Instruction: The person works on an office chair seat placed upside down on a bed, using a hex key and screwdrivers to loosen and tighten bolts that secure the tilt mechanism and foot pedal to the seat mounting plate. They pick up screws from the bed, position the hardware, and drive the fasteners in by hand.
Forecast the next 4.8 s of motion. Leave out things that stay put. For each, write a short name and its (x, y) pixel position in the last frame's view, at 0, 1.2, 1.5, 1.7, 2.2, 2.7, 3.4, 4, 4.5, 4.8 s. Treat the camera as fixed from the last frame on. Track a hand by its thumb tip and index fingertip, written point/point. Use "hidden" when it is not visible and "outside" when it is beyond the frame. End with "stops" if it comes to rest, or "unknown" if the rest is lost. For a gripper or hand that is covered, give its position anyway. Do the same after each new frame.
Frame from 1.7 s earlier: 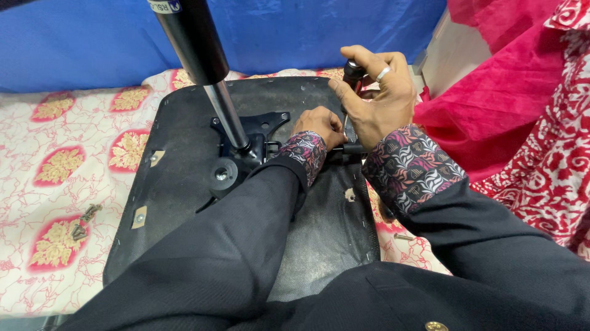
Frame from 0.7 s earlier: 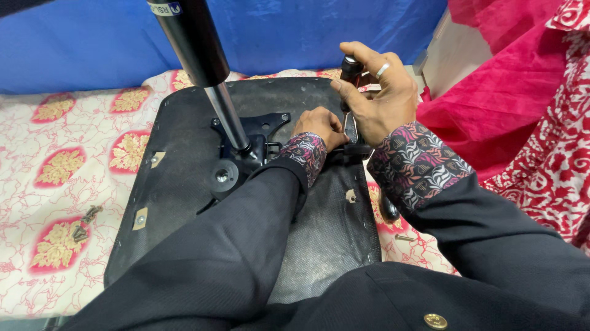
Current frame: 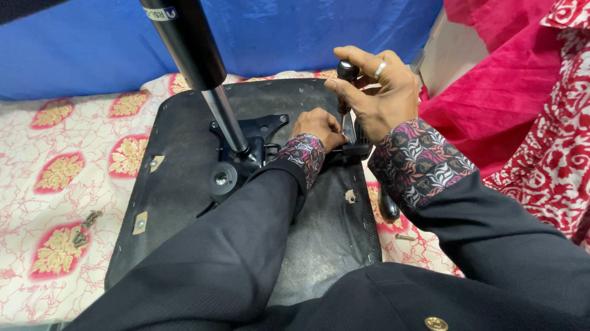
screwdriver with black and red handle: (345, 94) (347, 93) (349, 89) (355, 88) (355, 86) (349, 88) (348, 88) (346, 88) (345, 88) (353, 87)
right hand: (331, 85)/(339, 52) (337, 81)/(343, 52) (342, 75)/(345, 45) (346, 76)/(354, 47) (348, 80)/(354, 47) (341, 79)/(344, 45) (342, 78)/(341, 42) (343, 81)/(341, 43) (339, 87)/(340, 45) (346, 78)/(353, 44)

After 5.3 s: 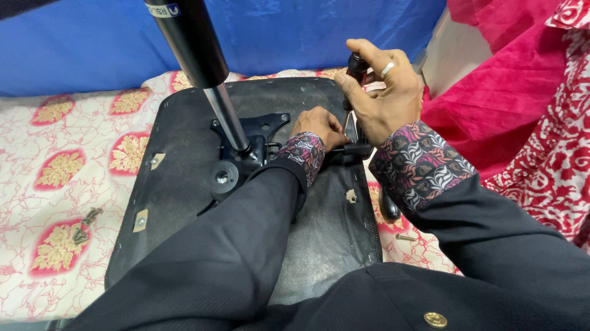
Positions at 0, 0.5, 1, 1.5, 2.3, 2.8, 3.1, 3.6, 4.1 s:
right hand: (343, 77)/(352, 42) (334, 78)/(342, 47) (343, 74)/(351, 42) (348, 74)/(355, 39) (340, 72)/(350, 42) (348, 67)/(358, 36) (360, 66)/(363, 29) (352, 72)/(355, 35) (342, 79)/(345, 39)

